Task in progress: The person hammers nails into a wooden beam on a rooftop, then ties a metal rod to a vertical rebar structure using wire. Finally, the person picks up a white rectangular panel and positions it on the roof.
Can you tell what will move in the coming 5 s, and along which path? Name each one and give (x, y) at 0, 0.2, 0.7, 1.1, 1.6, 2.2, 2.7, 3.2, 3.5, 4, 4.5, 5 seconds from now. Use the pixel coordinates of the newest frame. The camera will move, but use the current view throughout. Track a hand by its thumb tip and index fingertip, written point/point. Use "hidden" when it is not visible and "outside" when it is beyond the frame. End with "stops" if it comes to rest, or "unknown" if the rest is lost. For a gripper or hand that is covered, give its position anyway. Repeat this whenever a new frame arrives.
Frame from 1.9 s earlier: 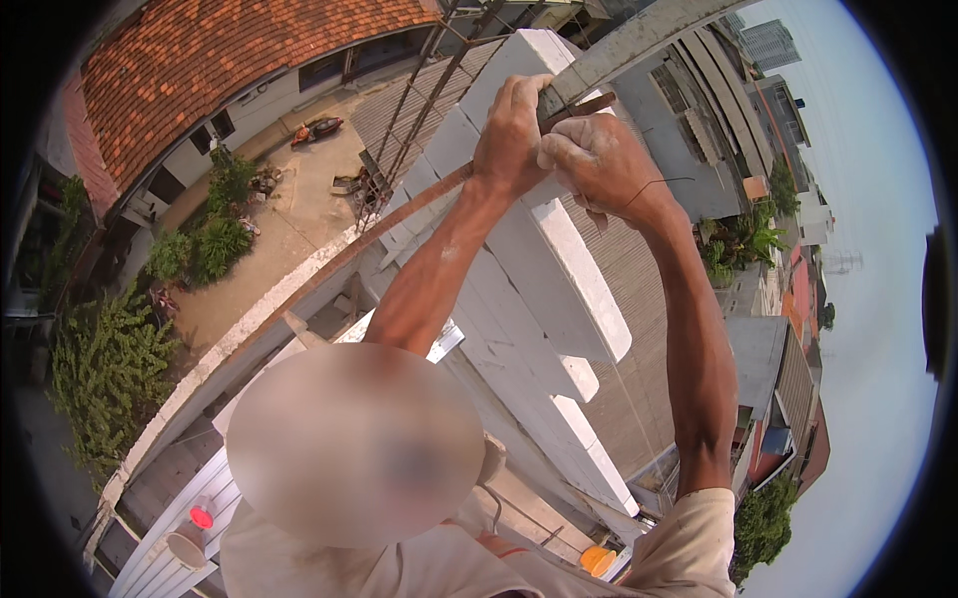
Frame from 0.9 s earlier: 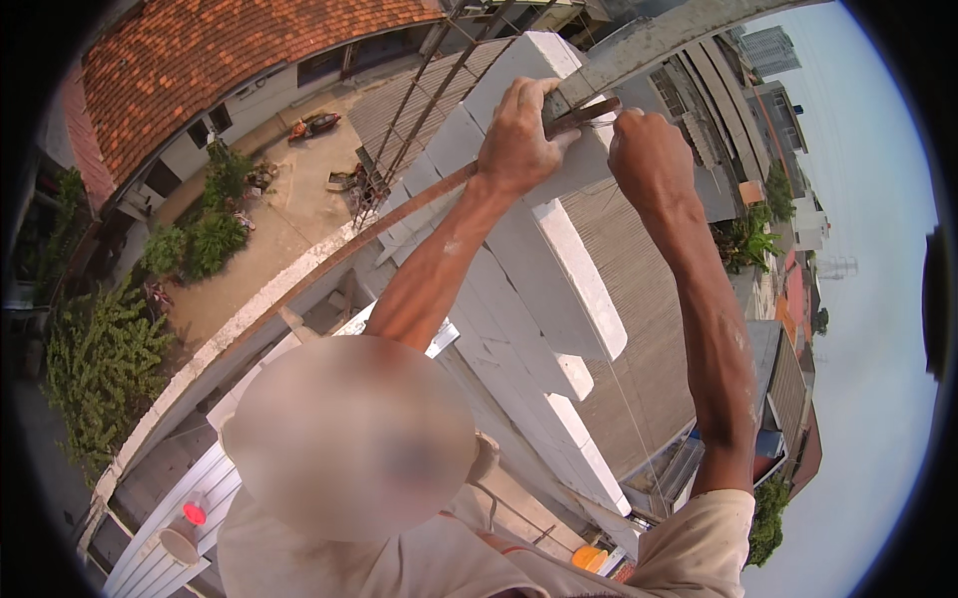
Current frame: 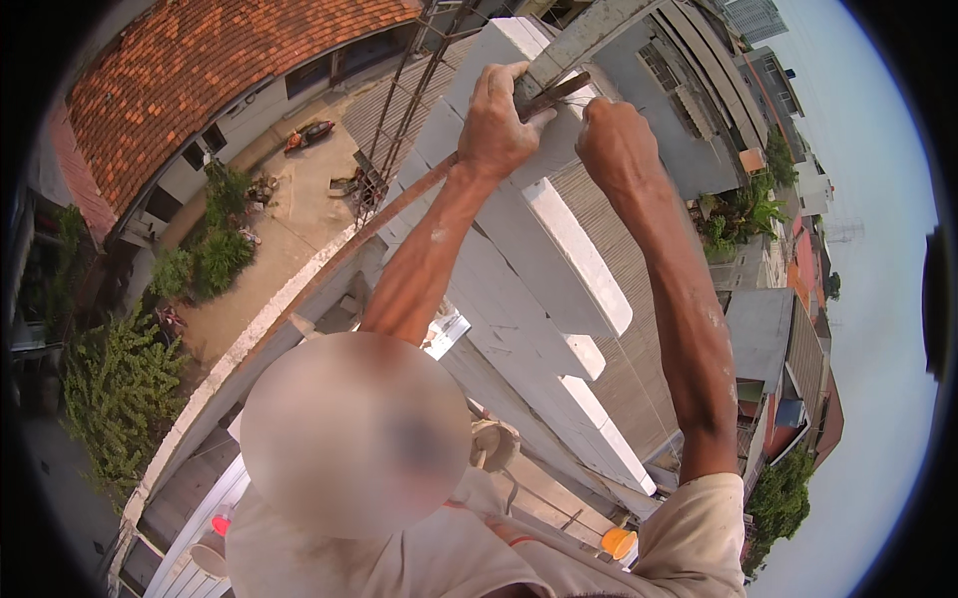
short thin tie wire: (572, 103) (545, 98) (587, 107) (587, 107) hidden hidden hidden hidden hidden hidden hidden hidden
long thin tie wire: hidden hidden hidden hidden hidden hidden hidden (372, 370) (371, 369) (370, 364) (375, 373) (391, 396)
left hand: (549, 114)/(529, 70) (545, 111)/(525, 67) (536, 115)/(515, 63) (409, 245)/(391, 206) (388, 445)/(358, 433) (380, 412)/(365, 408) (370, 375)/(369, 375) (371, 377)/(369, 377) (379, 385)/(382, 387) (390, 477)/(395, 479) (326, 490)/(327, 494) (334, 404)/(326, 404)
right hand: (579, 114)/(583, 120) (538, 103)/(536, 125) (556, 263)/(540, 267) (473, 481)/(473, 479) (494, 440)/(490, 437) (400, 363)/(400, 363) (372, 365)/(370, 361) (370, 371)/(371, 365) (368, 370)/(372, 367) (370, 369)/(370, 359) (361, 395)/(337, 360) (451, 404)/(445, 402)

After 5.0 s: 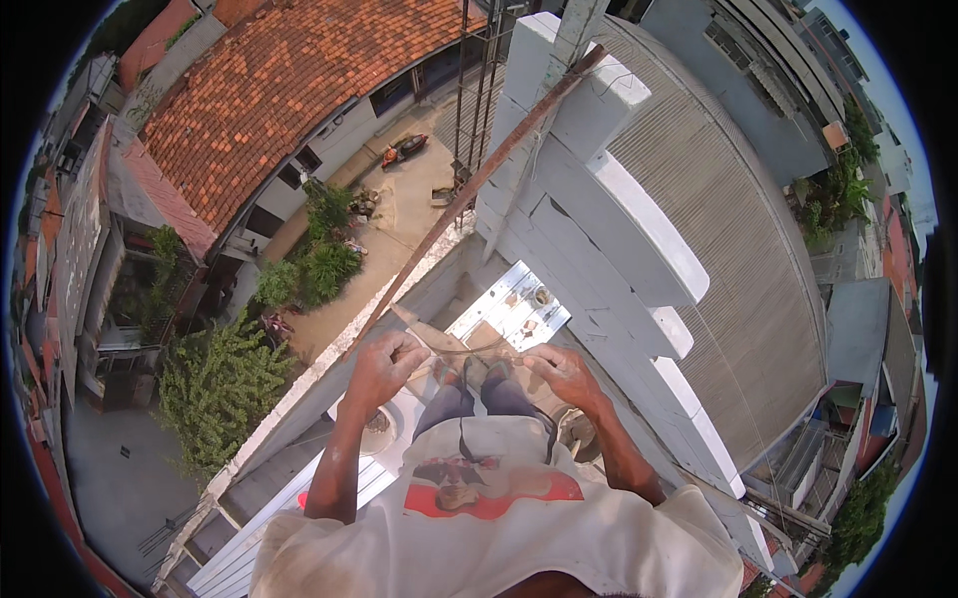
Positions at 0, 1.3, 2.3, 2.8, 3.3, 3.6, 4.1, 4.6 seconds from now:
long thin tie wire: (473, 351) hidden outside (569, 10) (556, 49) (559, 71) (566, 91) (567, 92)
left hand: (420, 355)/(413, 357) (444, 147)/(438, 140) (504, 12)/outside (490, 11)/(483, 14) (461, 64)/(457, 62) (468, 84)/(468, 81) (473, 98)/(472, 97) (479, 101)/(480, 101)
right hand: (529, 361)/(525, 362) (881, 144)/(878, 131) outside (645, 6)/(640, 6) (621, 45)/(627, 49) (619, 65)/(616, 65) (620, 97)/(623, 98) (634, 99)/(640, 97)

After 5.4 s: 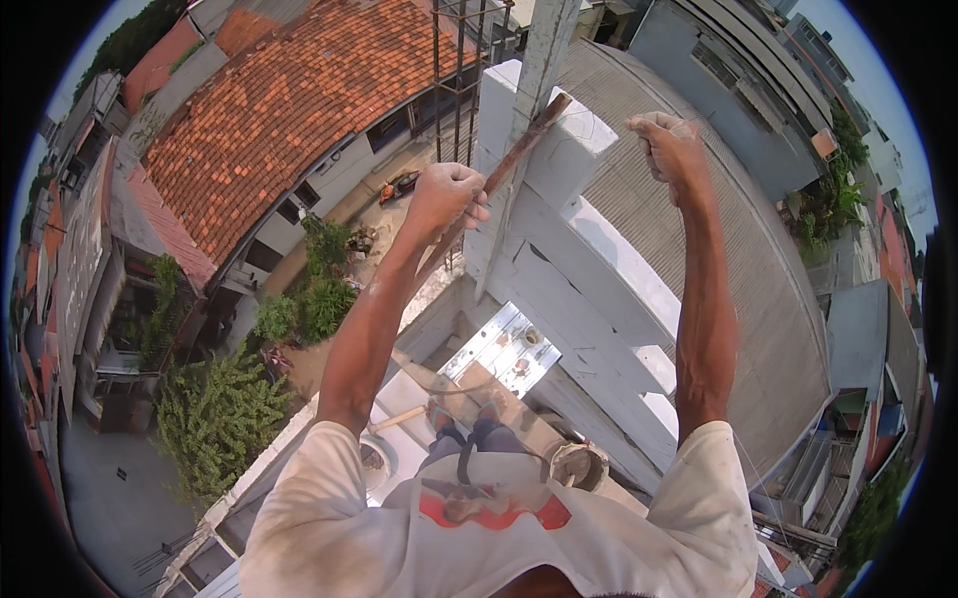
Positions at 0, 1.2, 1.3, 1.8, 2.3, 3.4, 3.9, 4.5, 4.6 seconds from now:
long thin tie wire: (561, 149) (552, 143) (549, 144) (552, 145) (535, 155) (550, 147) (554, 132) (560, 140) (562, 137)
left hand: (479, 180)/(484, 188) (492, 170)/(495, 178) (492, 169)/(496, 178) (532, 153)/(535, 161) (516, 158)/(524, 163) (538, 156)/(577, 133) (518, 141)/(586, 123) (516, 150)/(557, 141) (519, 150)/(554, 139)
right hand: (638, 126)/(632, 135) (611, 129)/(609, 127) (605, 133)/(603, 130) (564, 138)/(566, 130) (537, 159)/(558, 146) (547, 156)/(558, 153) (553, 160)/(559, 159) stops

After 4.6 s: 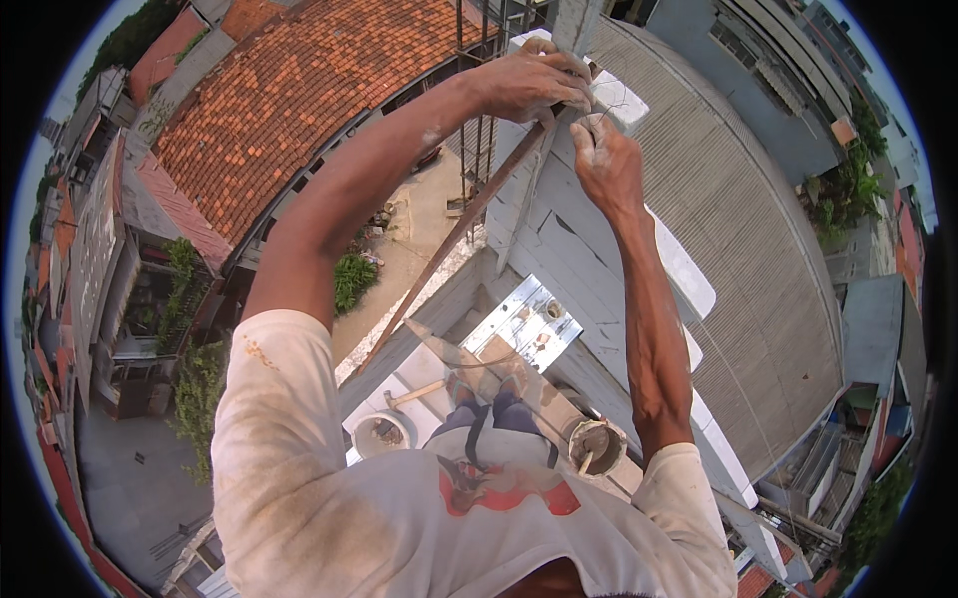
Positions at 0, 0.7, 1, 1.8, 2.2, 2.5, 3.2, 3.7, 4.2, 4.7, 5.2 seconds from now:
long thin tie wire: (590, 108) (597, 111) (579, 122) (581, 119) (586, 128) (561, 137) (575, 124) (567, 138) (550, 148) hidden hidden
left hand: (546, 120)/(582, 110) (557, 121)/(572, 113) (557, 115)/(569, 117) (557, 117)/(566, 120) (556, 107)/(588, 117) (563, 97)/(618, 116) (558, 97)/(603, 101) (560, 98)/(606, 101) (533, 95)/(591, 89) (439, 184)/(436, 147) (445, 422)/(440, 415)
right hand: (574, 129)/(583, 133) (607, 134)/(610, 121) (575, 144)/(572, 142) (590, 132)/(585, 136) (606, 131)/(591, 138) (554, 152)/(560, 158) (568, 142)/(560, 149) (573, 144)/(558, 154) (575, 170)/(545, 173) (564, 457)/(566, 454) (593, 438)/(595, 432)

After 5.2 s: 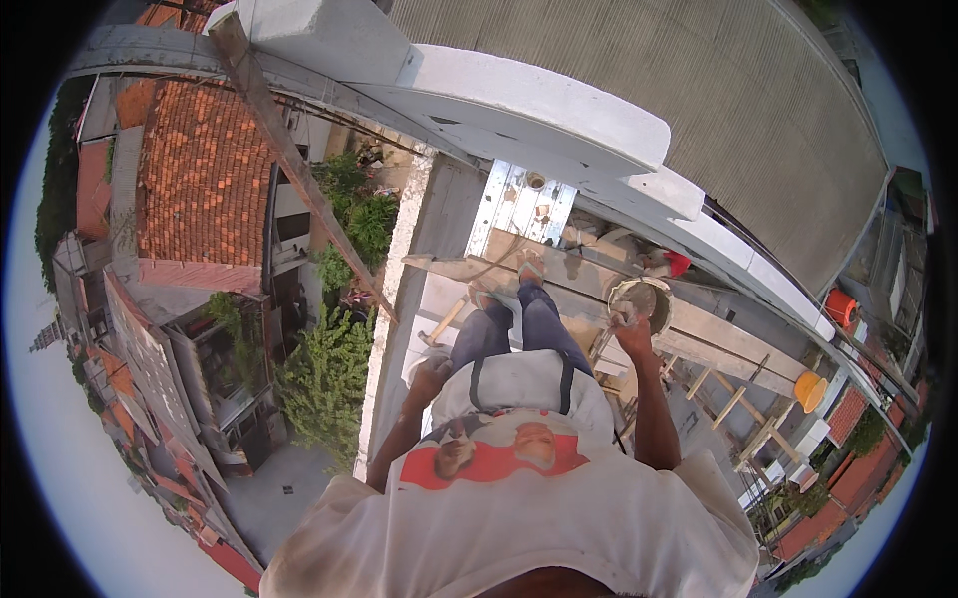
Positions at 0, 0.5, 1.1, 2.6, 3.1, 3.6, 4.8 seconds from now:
mortar bucket: (639, 306) (639, 306) (639, 306) (637, 308) (652, 312) (692, 335) (696, 336)
wooden-handled trowel: (637, 320) (637, 320) (637, 320) (637, 320) (637, 319) (681, 341) (673, 338)
left hand: (449, 365)/(446, 358) (442, 325)/(439, 316) (452, 315)/(451, 305) (539, 350)/(539, 296) (553, 345)/(564, 296) (567, 331)/(580, 284) (596, 341)/(599, 306)
right hand: (612, 321)/(613, 312) (594, 364)/(595, 361) (560, 404)/(564, 403) (593, 291)/(602, 292) (639, 317)/(633, 321) (698, 344)/(692, 348) (684, 349)/(682, 352)

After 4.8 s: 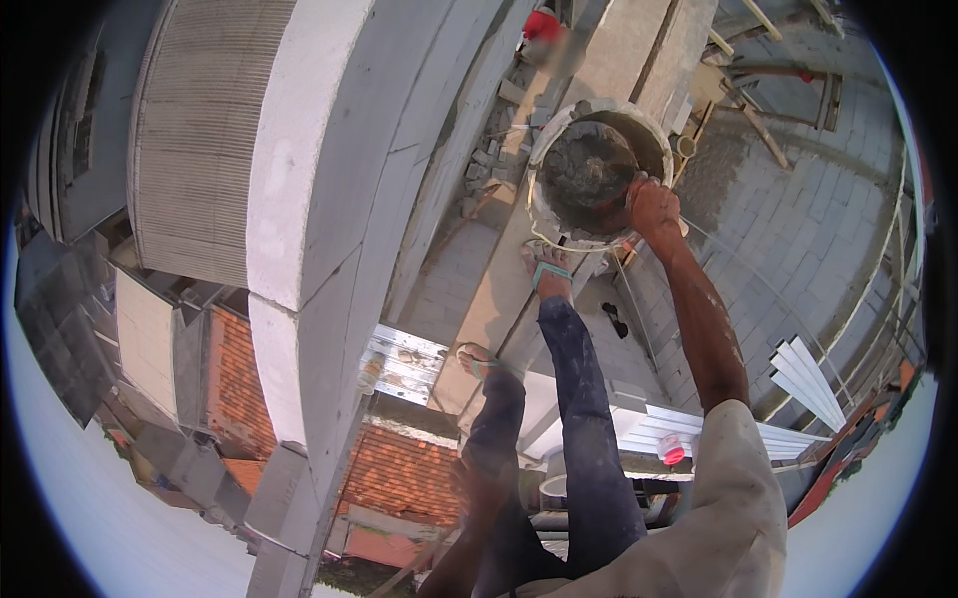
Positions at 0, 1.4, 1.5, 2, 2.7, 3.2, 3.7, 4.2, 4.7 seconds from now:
wooden-handled trowel: (614, 185) (482, 312) (414, 350) (326, 339) (376, 370) (615, 155) (598, 207) (368, 283) (327, 170)
left hand: (507, 467)/(464, 450) (487, 454)/(452, 438) stops
right hand: (633, 192)/(640, 189) (502, 404)/(502, 375) (448, 439)/(445, 413) (374, 393)/(327, 373) (425, 424)/(425, 391) (611, 195)/(620, 190) (617, 248)/(626, 233) (440, 330)/(390, 303) (395, 230)/(366, 198)

